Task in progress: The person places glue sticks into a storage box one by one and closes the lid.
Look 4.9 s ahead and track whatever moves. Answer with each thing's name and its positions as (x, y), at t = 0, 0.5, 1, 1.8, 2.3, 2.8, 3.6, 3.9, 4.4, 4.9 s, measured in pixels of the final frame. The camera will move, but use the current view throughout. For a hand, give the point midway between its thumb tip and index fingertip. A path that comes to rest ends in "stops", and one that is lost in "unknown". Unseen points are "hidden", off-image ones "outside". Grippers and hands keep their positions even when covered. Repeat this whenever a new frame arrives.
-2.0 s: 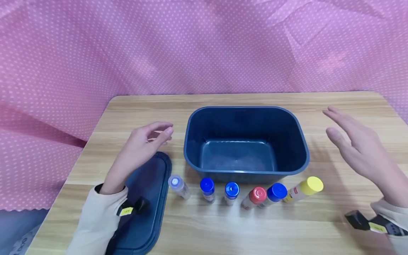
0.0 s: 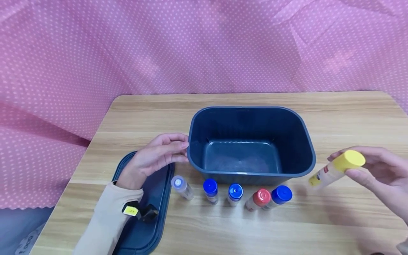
yellow-capped glue stick: (335, 169) (354, 153) (352, 145) (350, 130) (355, 124) (338, 124) (321, 128) (310, 131) (297, 134) (292, 131)
right hand: (340, 162) (358, 139) unknown

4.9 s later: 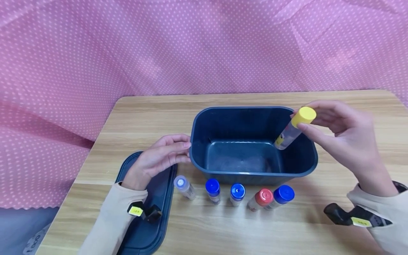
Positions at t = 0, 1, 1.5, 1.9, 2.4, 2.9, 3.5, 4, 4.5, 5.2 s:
yellow-capped glue stick: (294, 130) (284, 131) (280, 134) (274, 136) stops
right hand: (299, 119) (286, 124) (280, 125) (273, 128) (272, 128) (270, 128) (273, 124) (288, 118) (311, 158) (283, 198)

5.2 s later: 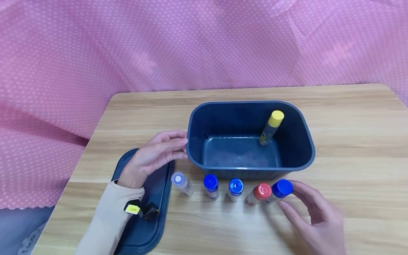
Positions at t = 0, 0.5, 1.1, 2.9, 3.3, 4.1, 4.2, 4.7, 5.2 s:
large blue-capped glue stick: (278, 191) (278, 191) (278, 191) hidden hidden (289, 147) (288, 148) (282, 150) (279, 153)
right hand: (281, 194) (275, 194) (277, 186) unknown

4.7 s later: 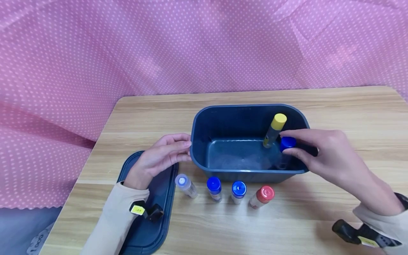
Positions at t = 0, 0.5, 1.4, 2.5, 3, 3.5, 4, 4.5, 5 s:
right hand: (282, 146) (277, 150) (281, 150) (308, 146) (313, 162) unknown

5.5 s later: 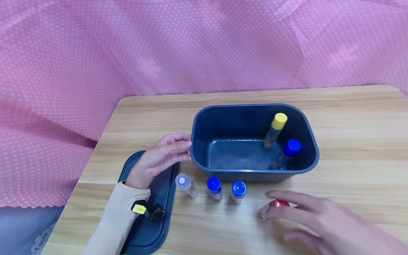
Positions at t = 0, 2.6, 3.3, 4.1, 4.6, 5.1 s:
red-capped glue stick: (273, 209) hidden hidden (271, 139) stops

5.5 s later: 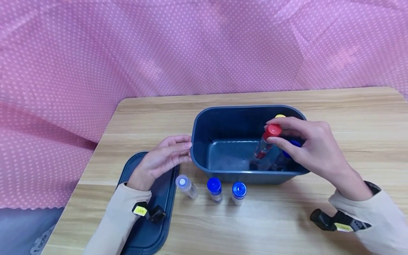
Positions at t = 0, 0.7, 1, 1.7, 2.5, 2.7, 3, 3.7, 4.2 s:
red-capped glue stick: (266, 142) (266, 143) (266, 144) (264, 148) (264, 149) (263, 150) (262, 151) (262, 146) (264, 146)
right hand: (267, 134) (265, 137) (263, 138) (263, 143) (263, 143) (263, 143) (262, 144) (266, 136) (312, 124)

